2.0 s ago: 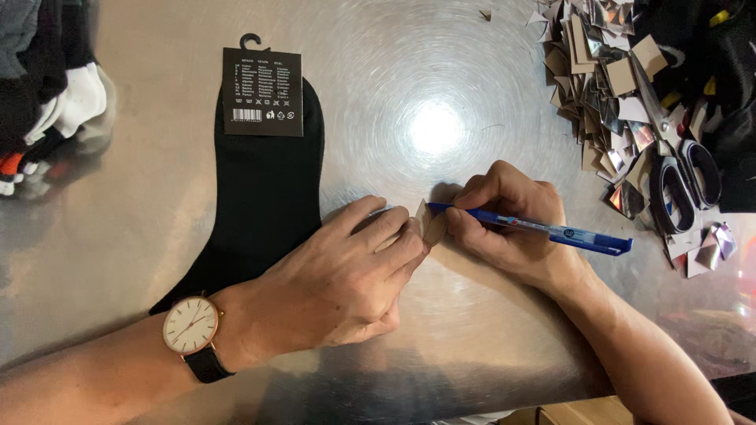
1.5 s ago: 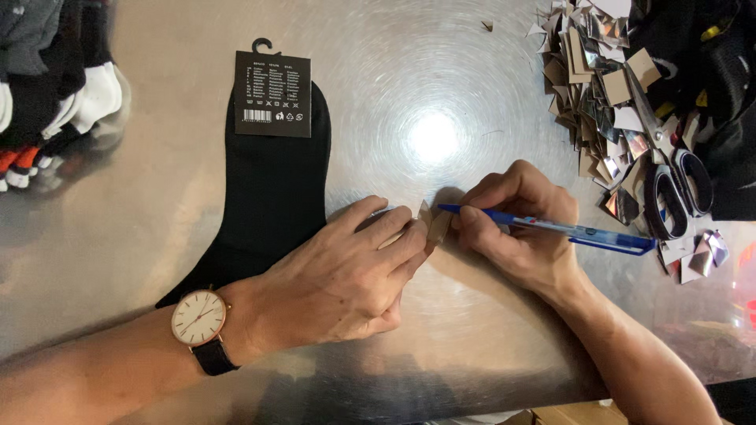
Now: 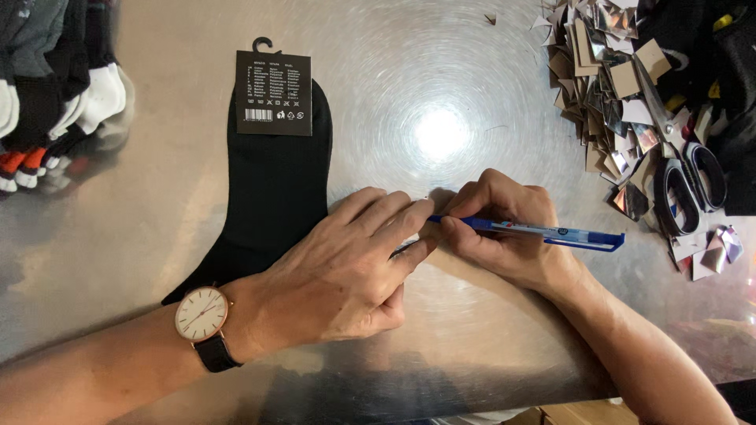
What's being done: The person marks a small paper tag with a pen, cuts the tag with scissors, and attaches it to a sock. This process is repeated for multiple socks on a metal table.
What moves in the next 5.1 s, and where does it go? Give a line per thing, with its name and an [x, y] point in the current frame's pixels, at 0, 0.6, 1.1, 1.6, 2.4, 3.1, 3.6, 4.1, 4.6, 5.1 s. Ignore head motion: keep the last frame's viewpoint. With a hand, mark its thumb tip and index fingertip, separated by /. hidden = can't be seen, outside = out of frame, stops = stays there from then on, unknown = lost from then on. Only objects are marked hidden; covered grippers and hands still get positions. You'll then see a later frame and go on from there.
blue ballpoint pen: [527, 231] [527, 233] [528, 235] [532, 238] [543, 239] [539, 236] [542, 230] [542, 229] [559, 234] [547, 235]
left hand: [394, 287]/[420, 245] [395, 288]/[420, 243] [390, 308]/[430, 237] [364, 300]/[412, 243] [377, 293]/[427, 246] [377, 292]/[421, 248] [376, 294]/[424, 246] [379, 292]/[429, 246] stops
right hand: [446, 224]/[463, 216] [447, 234]/[463, 224] [451, 241]/[467, 233] [457, 248]/[472, 238] [462, 232]/[483, 224] [456, 233]/[481, 223] [461, 219]/[481, 210] [461, 218]/[482, 212] [470, 228]/[491, 224] [462, 233]/[485, 227]

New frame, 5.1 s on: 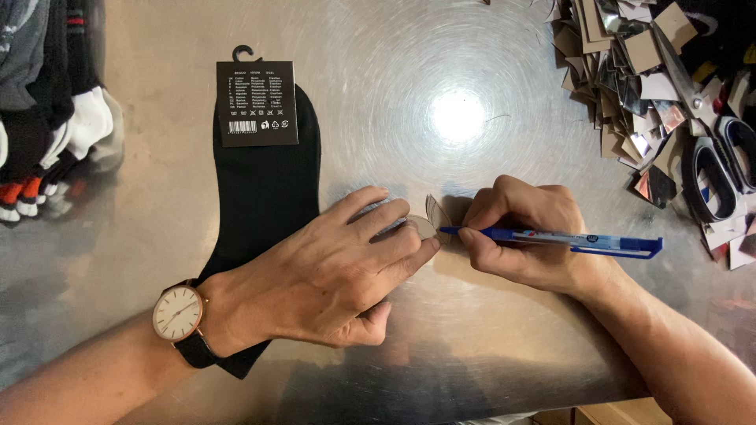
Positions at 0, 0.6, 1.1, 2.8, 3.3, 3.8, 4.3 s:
blue ballpoint pen: [550, 238] [544, 236] [546, 230] [578, 193] [598, 197] [614, 201] [605, 220]
leaf-shaped cardboard cutout: [426, 227] [424, 226] [426, 227] [421, 248] [443, 283] [548, 325] [473, 260]
left hand: [377, 301]/[429, 248] [377, 306]/[426, 253] [376, 305]/[429, 247] [405, 297]/[414, 278] [417, 388]/[415, 374] [466, 390]/[458, 386] [452, 279]/[450, 270]
right hand: [461, 239]/[485, 232] [456, 234]/[481, 224] [459, 223]/[482, 215] [507, 194]/[524, 193] unknown

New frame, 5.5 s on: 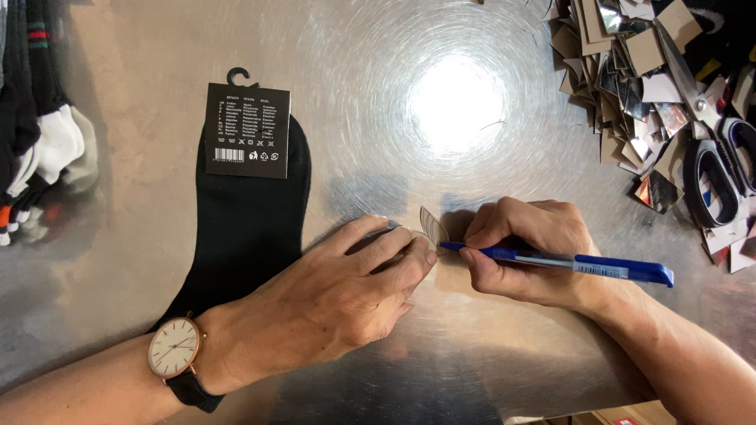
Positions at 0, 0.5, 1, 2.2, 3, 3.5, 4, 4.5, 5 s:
blue ballpoint pen: [556, 261] [557, 254] [559, 256] [559, 250] [566, 251] [574, 206] [575, 220] [562, 228] [565, 226]
leaf-shaped cardboard cutout: [429, 235] [430, 235] [430, 235] [428, 229] [430, 231] [446, 239] stops
left hand: [415, 301]/[425, 265] [414, 301]/[429, 262] [414, 300]/[429, 262] [414, 316]/[426, 259] [414, 316]/[430, 258] [414, 337]/[437, 264] stops
right hand: [459, 263]/[484, 250] [463, 249]/[487, 237] [467, 254]/[488, 244] [467, 251]/[489, 239] [476, 266]/[496, 263] [503, 217]/[500, 208] [484, 237]/[501, 229] [476, 244]/[494, 239] [478, 240]/[496, 235]

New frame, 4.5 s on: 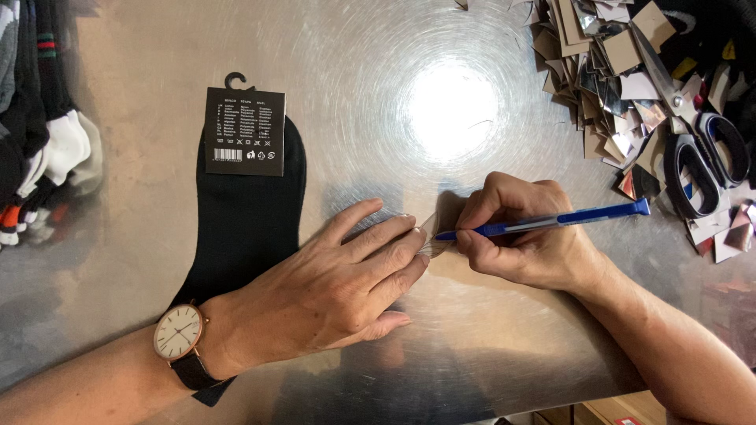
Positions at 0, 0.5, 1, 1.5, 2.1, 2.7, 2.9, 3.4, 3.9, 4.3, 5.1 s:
blue ballpoint pen: [542, 222] [545, 219] [546, 214] [546, 225] [542, 234] [545, 224] [546, 222] [545, 233] [543, 241] [535, 245] [539, 253]
left hand: [405, 333]/[423, 263] [406, 335]/[426, 264] [404, 338]/[424, 272] [403, 337]/[423, 268] [399, 335]/[423, 263] [400, 339]/[409, 283] stops
right hand: [461, 240]/[478, 234] [463, 235]/[480, 230] [459, 228]/[478, 220] [466, 234]/[481, 232] [458, 243]/[477, 238] [461, 232]/[479, 227] [463, 225]/[481, 221] [462, 234]/[480, 229] [458, 247]/[477, 242] [451, 252]/[471, 245] [452, 239]/[475, 234]

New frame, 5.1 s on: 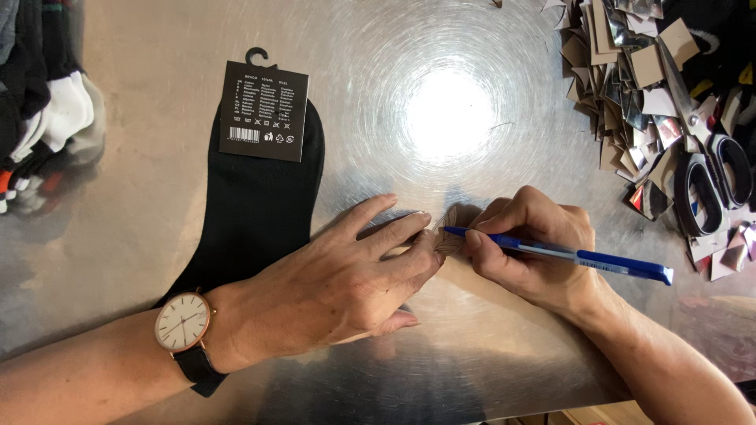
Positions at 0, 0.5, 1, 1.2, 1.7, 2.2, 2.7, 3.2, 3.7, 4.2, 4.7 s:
blue ballpoint pen: [558, 253] [587, 223] [586, 232] [572, 243] [556, 260] [554, 263] [551, 260] [555, 254] [554, 253] [569, 245] [552, 253]
left hand: [410, 332]/[424, 272] [412, 334]/[439, 260] [405, 297]/[434, 255] [403, 278]/[433, 252] [397, 275]/[397, 261] [397, 289]/[412, 266] [402, 288]/[405, 273] [405, 286]/[410, 271] [403, 287]/[408, 273] [405, 283]/[413, 267] [404, 279]/[419, 261]
right hand: [468, 234]/[492, 231] [512, 200]/[525, 190] [503, 216]/[513, 214] [485, 246]/[501, 236] [474, 262]/[492, 248] [468, 264]/[491, 255] [467, 260]/[488, 249] [471, 244]/[495, 236] [471, 246]/[493, 235] [482, 245]/[503, 236] [470, 248]/[493, 239]

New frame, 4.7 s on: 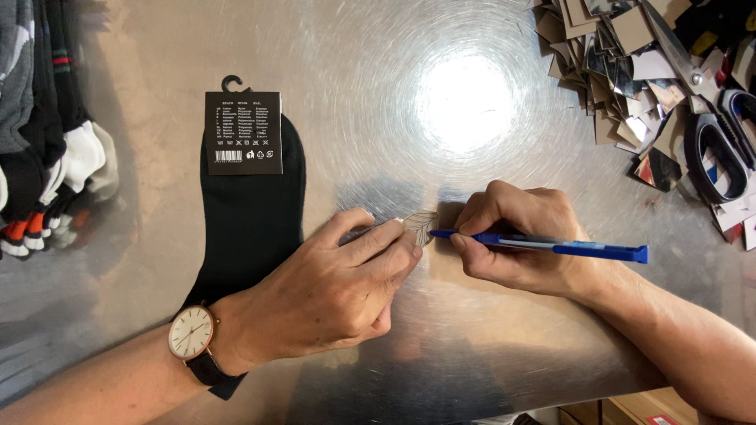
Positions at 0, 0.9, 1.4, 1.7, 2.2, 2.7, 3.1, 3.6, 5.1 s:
blue ballpoint pen: [539, 244] [544, 235] [546, 236] [552, 231] [546, 230] [568, 209] [541, 196] [541, 213] [540, 237]
leaf-shaped cardboard cutout: [417, 228] [417, 229] [417, 230] [418, 229] [416, 230] [416, 232] [421, 238] [427, 248] [428, 248]
left hand: [389, 283]/[403, 263] [388, 283]/[396, 270] [388, 286]/[398, 271] [388, 286]/[384, 282] [384, 286]/[388, 279] [391, 289]/[404, 263] [407, 336]/[412, 257] [406, 341]/[418, 261] [406, 342]/[414, 265]
right hand: [456, 246]/[478, 235] [460, 241]/[480, 230] [461, 243]/[484, 232] [466, 238]/[488, 230] [460, 234]/[482, 226] [484, 225]/[497, 220] [480, 209]/[475, 190] [470, 242]/[484, 237] [461, 250]/[485, 245]

